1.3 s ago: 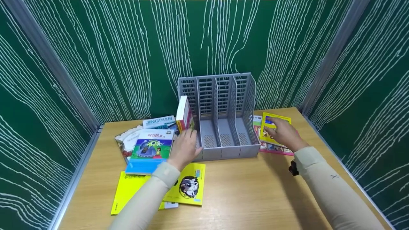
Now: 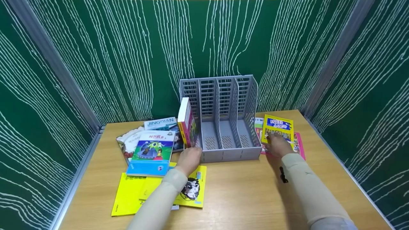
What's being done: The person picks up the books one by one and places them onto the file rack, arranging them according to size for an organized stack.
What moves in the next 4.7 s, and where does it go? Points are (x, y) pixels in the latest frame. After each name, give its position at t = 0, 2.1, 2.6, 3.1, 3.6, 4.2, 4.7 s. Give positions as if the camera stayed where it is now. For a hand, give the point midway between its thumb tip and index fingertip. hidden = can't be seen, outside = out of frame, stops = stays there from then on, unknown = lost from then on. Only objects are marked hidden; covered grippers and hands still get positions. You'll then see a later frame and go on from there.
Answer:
yellow book with blue title panel: (278, 131) (285, 144) (287, 142) (283, 131) (285, 120) (275, 108) (256, 108)
left hand: (208, 152) (208, 153) (207, 153) (208, 152) (208, 154) (211, 140) (212, 131)
right hand: (275, 138) (283, 158) (289, 148) (294, 141) (297, 129) (289, 117) (273, 119)

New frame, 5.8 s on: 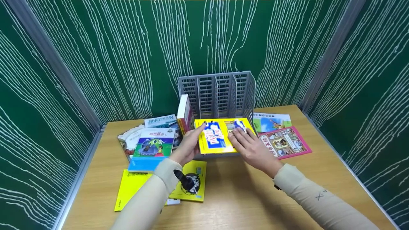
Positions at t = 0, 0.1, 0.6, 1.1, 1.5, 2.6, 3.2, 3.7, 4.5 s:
yellow book with blue title panel: (224, 135) (223, 137) (221, 137) (211, 129) (204, 124) (203, 121) (202, 120) stops
left hand: (214, 124) (215, 126) (209, 127) (202, 119) (200, 114) (210, 117) (211, 116) (211, 117) (213, 122)
right hand: (241, 141) (240, 143) (237, 144) (241, 137) (244, 139) (250, 146) (250, 148) (251, 147) (247, 146)

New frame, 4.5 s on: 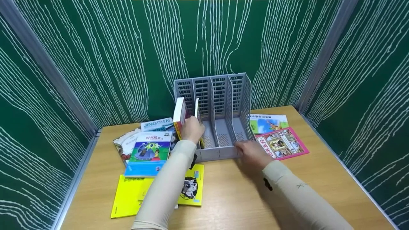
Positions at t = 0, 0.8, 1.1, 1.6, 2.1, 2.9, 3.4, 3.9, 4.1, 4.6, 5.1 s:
yellow book with blue title panel: (199, 120) (189, 122) stops
pink illustrated book: (281, 144) (281, 144) (281, 144) (281, 144) (280, 144) (279, 147) (280, 149) (279, 145) (279, 142) (274, 138) (270, 129)
left hand: (209, 124) (207, 141) (207, 147) (208, 150) stops
right hand: (244, 148) (275, 131) (287, 138) (296, 150) (296, 152) (298, 153) (302, 152) (301, 144) (300, 139) (292, 127) (288, 117)

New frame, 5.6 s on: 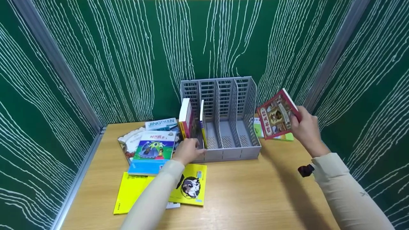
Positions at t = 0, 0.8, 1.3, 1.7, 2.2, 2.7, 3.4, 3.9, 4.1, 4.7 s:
pink illustrated book: (278, 115) (274, 107) (257, 116) (245, 121) (232, 124) (227, 125) (200, 111) (194, 113) (196, 114) (203, 119)
left hand: (212, 146) (208, 129) (216, 128) (224, 131) (221, 126) (213, 122) (190, 112) (190, 115) (193, 117) (205, 120)
right hand: (298, 110) (301, 105) (288, 111) (274, 117) (263, 121) (257, 125) (254, 132) (249, 142) (248, 144) (246, 148)

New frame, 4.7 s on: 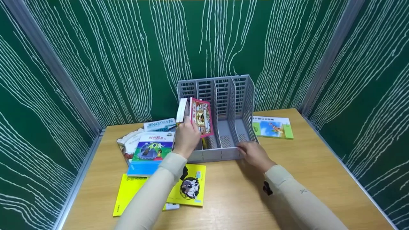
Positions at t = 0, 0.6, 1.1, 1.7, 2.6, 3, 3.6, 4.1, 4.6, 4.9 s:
pink illustrated book: (201, 119) (205, 125) (207, 124) (206, 121) (203, 120) (204, 120) (205, 123) stops
left hand: (203, 120) (211, 126) (214, 128) (213, 122) (211, 121) (210, 119) (211, 122) (210, 134) (212, 151) (210, 151)
right hand: (245, 147) (245, 146) (245, 146) (245, 147) (245, 147) (245, 148) (247, 143) (263, 133) (270, 132) (273, 131)

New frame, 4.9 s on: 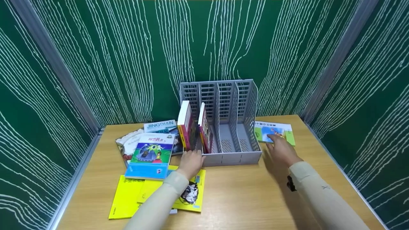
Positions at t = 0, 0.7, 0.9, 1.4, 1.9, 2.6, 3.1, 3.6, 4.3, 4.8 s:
green and white book with blue picture: (274, 133) (274, 133) (274, 133) (273, 133) (274, 134) (280, 147) (284, 156) stops
right hand: (275, 137) (275, 139) (274, 140) (272, 141) (272, 143) (282, 157) (286, 163) (297, 156) (303, 159) (309, 158)

